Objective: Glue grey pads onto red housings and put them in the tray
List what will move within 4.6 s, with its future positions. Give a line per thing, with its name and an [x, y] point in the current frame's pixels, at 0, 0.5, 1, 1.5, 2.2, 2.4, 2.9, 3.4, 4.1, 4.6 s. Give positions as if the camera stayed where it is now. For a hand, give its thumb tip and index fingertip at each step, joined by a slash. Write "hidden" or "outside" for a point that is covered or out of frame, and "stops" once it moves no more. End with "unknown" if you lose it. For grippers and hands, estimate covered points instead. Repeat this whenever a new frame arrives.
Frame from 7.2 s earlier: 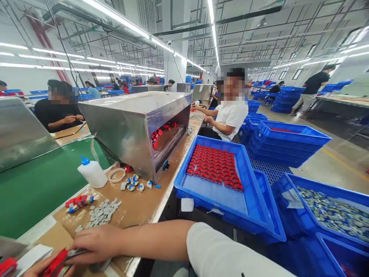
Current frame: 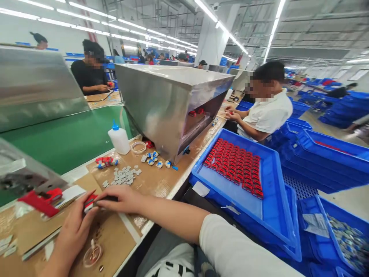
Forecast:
red housing with blue and white end: [90, 202] [94, 205] [99, 204] [100, 204] [103, 201] [102, 201] [100, 201] [100, 204] [82, 206] [91, 206]
metal scraper blade: [110, 199] [112, 201] [121, 197] [123, 195] [119, 201] [119, 201] [115, 202] [118, 198] [122, 195] [104, 205]
left hand: [93, 208]/[92, 193] [101, 209]/[96, 198] [104, 211]/[92, 202] [101, 213]/[89, 206] [99, 212]/[95, 206] [98, 213]/[96, 206] [99, 211]/[95, 205] [103, 211]/[91, 206] [43, 216]/[72, 203] [64, 215]/[86, 202]
right hand: [95, 209]/[93, 204] [97, 210]/[98, 206] [100, 208]/[101, 207] [101, 206]/[102, 207] [101, 209]/[104, 209] [102, 208]/[104, 208] [98, 213]/[101, 211] [102, 205]/[104, 205] [98, 204]/[103, 207] [80, 214]/[81, 218]

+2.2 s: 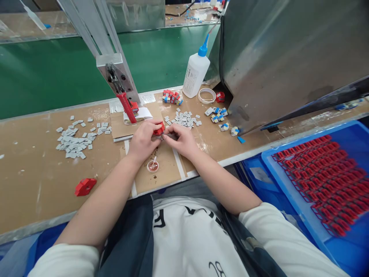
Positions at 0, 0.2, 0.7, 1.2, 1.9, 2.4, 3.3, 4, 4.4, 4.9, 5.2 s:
red housing with blue and white end: [159, 129] [159, 129] [157, 128] [157, 130] [147, 124] [153, 128] [107, 136] [167, 102] [167, 105] stops
red plastic housing: [85, 186] [85, 186] [85, 186] [85, 186] [85, 186] [85, 186] [85, 186] [82, 190] [80, 191] [113, 138] [113, 137]
metal scraper blade: [171, 136] [171, 136] [169, 135] [172, 133] [181, 134] [164, 133] [216, 129] [223, 138] stops
left hand: [160, 136]/[160, 130] [160, 136]/[161, 130] [161, 135]/[161, 128] [164, 137]/[159, 128] [131, 115]/[147, 117] [146, 123]/[158, 122] [121, 149]/[103, 128] [171, 108]/[171, 100] [85, 191]/[76, 183] [111, 133]/[115, 127] [110, 124]/[118, 130]
right hand: [164, 135]/[165, 136] [164, 135]/[165, 135] [162, 136]/[163, 137] [165, 132]/[166, 134] [173, 129]/[175, 134] [157, 130]/[156, 133] [218, 122]/[213, 117] [199, 124]/[195, 123] [193, 133]/[191, 132] [167, 116]/[167, 117] [140, 116]/[135, 105]

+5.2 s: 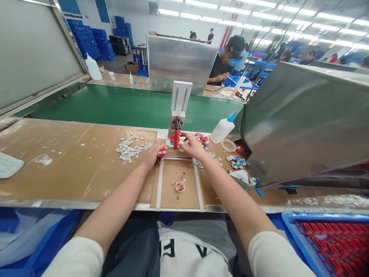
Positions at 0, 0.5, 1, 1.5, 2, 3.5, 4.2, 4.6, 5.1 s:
red plastic housing: [161, 152] [176, 148] [175, 138] [168, 154] [173, 156] [175, 163] [173, 163] [177, 165] [177, 165]
red housing with blue and white end: [172, 139] [192, 139] [213, 138] stops
red toggle press lever: [176, 140] [180, 131] [181, 127] [177, 138] stops
thin glue applicator stick: [182, 182] [182, 182] [182, 182] [182, 182] [182, 182] [184, 181] [191, 171] [190, 165] [185, 165]
left hand: [165, 144]/[166, 149] [189, 138]/[182, 150] [186, 121]/[184, 140] [177, 153]/[174, 154] [177, 166]/[177, 153] [181, 173]/[181, 161] [179, 169]/[180, 162] [182, 172]/[178, 164] [182, 173]/[178, 164]
right hand: [180, 144]/[179, 136] [174, 141]/[174, 137] [207, 139]/[213, 141] [215, 164]/[213, 163] [200, 156]/[199, 159] [184, 181]/[198, 187] [193, 165]/[202, 176] [195, 161]/[200, 173] [187, 162]/[195, 170]

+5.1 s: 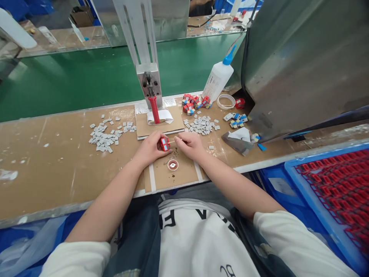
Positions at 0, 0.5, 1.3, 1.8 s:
red plastic housing: [164, 144] [163, 142] [169, 134] [163, 138]
thin glue applicator stick: [172, 142] [177, 141] [173, 161] [173, 161]
small grey pad: [211, 148] [211, 148] [208, 146] [174, 133]
left hand: [173, 151]/[166, 142] [172, 149]/[166, 140] [182, 144]/[176, 133] [177, 143]/[170, 132]
right hand: [174, 138]/[186, 145] [175, 144]/[189, 152] [209, 148]/[211, 150] [177, 133]/[175, 134]

